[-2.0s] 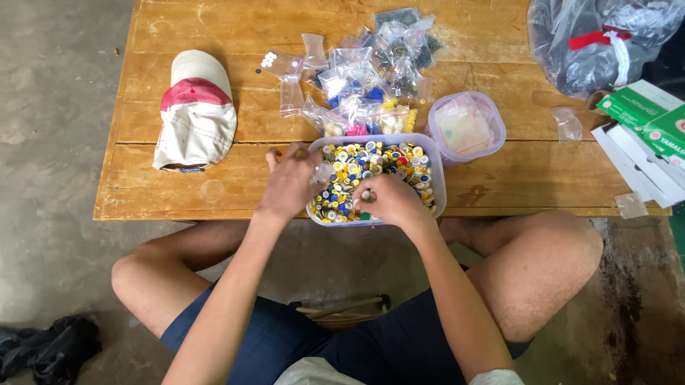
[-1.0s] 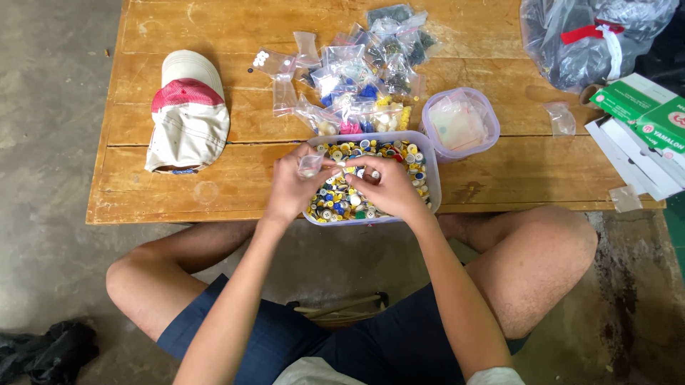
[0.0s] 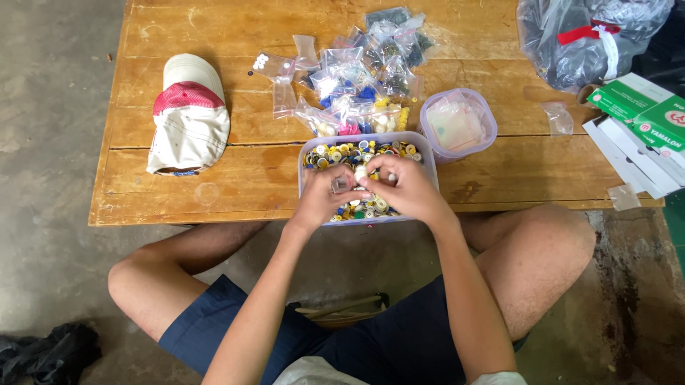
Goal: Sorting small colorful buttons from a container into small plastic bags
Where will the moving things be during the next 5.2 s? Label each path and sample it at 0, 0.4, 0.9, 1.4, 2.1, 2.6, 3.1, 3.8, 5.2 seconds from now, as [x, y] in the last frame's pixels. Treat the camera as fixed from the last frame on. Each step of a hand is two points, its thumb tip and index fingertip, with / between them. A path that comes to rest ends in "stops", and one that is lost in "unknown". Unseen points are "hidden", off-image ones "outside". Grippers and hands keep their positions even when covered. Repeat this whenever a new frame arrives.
small clear bag of white buttons: [341, 185] [344, 189] [343, 186] [336, 184] [347, 178] [332, 156] [339, 132] [330, 142] [347, 180]
small bunch of white buttons: [361, 172] [347, 187] hidden hidden hidden hidden hidden hidden hidden
left hand: [367, 193]/[357, 184] [364, 200]/[361, 170] [368, 199]/[355, 155] [360, 195]/[347, 148] [356, 182]/[359, 179] [345, 157]/[346, 159] [338, 120]/[349, 125] [342, 141]/[343, 133] [334, 196]/[348, 173]
right hand: [368, 180]/[363, 172] [351, 191]/[350, 185] [363, 179]/[338, 172] [340, 197]/[338, 192] [357, 175]/[349, 165] [389, 155]/[390, 146] [368, 175]/[372, 168] [376, 161]/[378, 160] [373, 186]/[365, 186]

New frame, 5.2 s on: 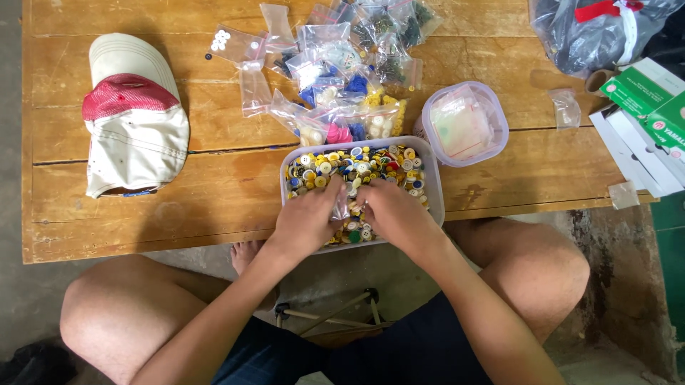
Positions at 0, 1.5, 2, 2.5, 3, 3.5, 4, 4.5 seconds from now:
small clear bag of white buttons: [340, 205] [317, 180] [313, 179] [330, 194] [333, 192] [339, 193] [306, 163] [311, 175]
small bunch of white buttons: hidden [359, 178] [357, 172] [348, 178] [337, 184] hidden hidden hidden
left hand: [326, 225]/[342, 197] [347, 188]/[347, 172] [348, 178]/[342, 165] [347, 200]/[347, 184] [352, 202]/[352, 179] [357, 195]/[355, 180] [324, 155]/[326, 154] [320, 154]/[319, 142]
right hand: [370, 207]/[360, 206] [365, 179]/[362, 171] [360, 181]/[356, 172] [347, 197]/[333, 190] [346, 197]/[340, 192] [350, 191]/[345, 181] [349, 222]/[355, 209] [345, 246]/[344, 239]

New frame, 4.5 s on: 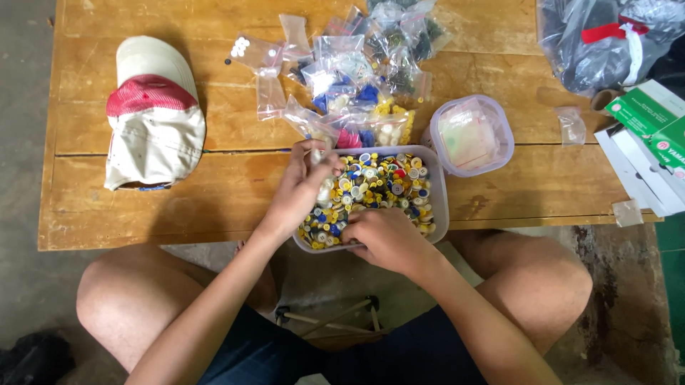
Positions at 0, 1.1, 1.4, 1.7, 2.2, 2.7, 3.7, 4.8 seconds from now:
small clear bag of white buttons: [321, 178] [318, 176] [311, 169] [314, 166] [324, 172] [324, 210] [323, 174] [342, 187]
small bunch of white buttons: hidden hidden hidden hidden hidden [354, 230] [362, 188] [352, 185]
left hand: [331, 158]/[330, 146] [332, 167]/[334, 153] [311, 142]/[331, 148] [314, 150]/[334, 148] [344, 168]/[348, 160] [315, 233]/[336, 202] [355, 187]/[347, 168] [360, 202]/[357, 170]
right hand: [351, 249]/[350, 242] [377, 180]/[376, 177] [362, 190]/[356, 181] [384, 174]/[384, 163] [367, 191]/[367, 187] [361, 234]/[353, 226] [364, 196]/[367, 187] [370, 186]/[362, 181]

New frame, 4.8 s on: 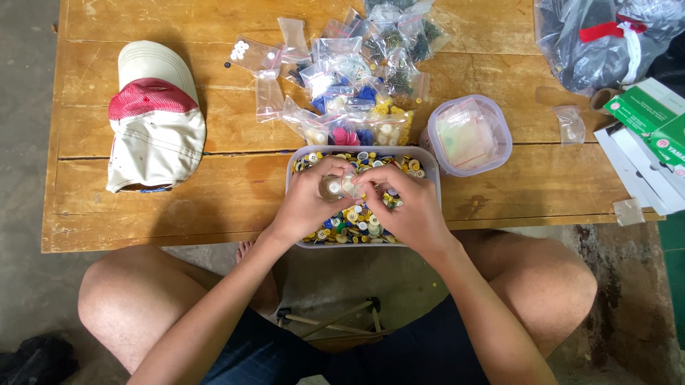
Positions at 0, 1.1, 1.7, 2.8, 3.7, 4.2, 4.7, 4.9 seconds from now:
small clear bag of white buttons: [339, 187] [359, 182] [409, 131] [414, 126] stops
empty clear zip bag: [296, 115] [296, 115] [296, 115] [296, 115] [295, 116] [276, 91] [362, 131] [352, 148]
left hand: [357, 201]/[355, 170] [352, 177]/[360, 165] [345, 191]/[351, 184] [348, 204]/[353, 176] [286, 106]/[294, 126] [258, 103]/[262, 96] [325, 144]/[322, 113] [336, 154]/[334, 134]
right hand: [367, 185]/[358, 181] [370, 177]/[361, 173] [420, 130]/[416, 132] [448, 141]/[451, 145] [349, 193]/[343, 193] [358, 177]/[356, 176] [372, 162]/[371, 160] [361, 170]/[361, 165]

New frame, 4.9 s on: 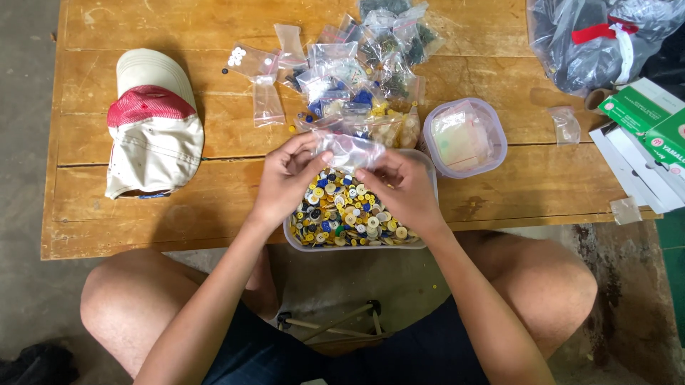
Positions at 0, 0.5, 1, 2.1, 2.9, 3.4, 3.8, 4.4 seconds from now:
empty clear zip bag: [349, 151] [339, 185] [330, 181] [326, 180] [331, 176] [340, 183] [335, 180] [336, 178]
left hand: [332, 157]/[331, 137] [316, 141]/[348, 158] [341, 160]/[354, 160] [333, 161]/[340, 177] [336, 157]/[337, 175] [340, 164]/[341, 186] [336, 159]/[339, 186] [340, 167]/[343, 184]
right hand: [358, 173]/[358, 168] [361, 177]/[359, 167] [354, 179]/[349, 175] [364, 186]/[360, 172] [388, 174]/[390, 169] [370, 182]/[370, 174] [356, 189]/[353, 180] [356, 185]/[356, 180]

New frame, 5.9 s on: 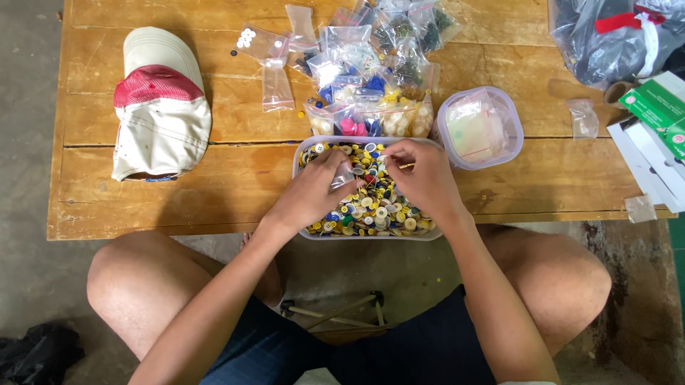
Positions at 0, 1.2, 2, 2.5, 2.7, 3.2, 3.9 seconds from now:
left hand: [357, 185]/[350, 170] [367, 184]/[371, 173] [346, 185]/[349, 182] [341, 170]/[342, 165] [336, 195]/[341, 187] [330, 202]/[340, 186] [349, 162]/[350, 174]
right hand: [386, 159]/[383, 154] [379, 172]/[375, 161] [365, 219]/[353, 216] [384, 176]/[375, 175] [388, 180]/[382, 174] [407, 197]/[405, 187] [378, 176]/[369, 171]

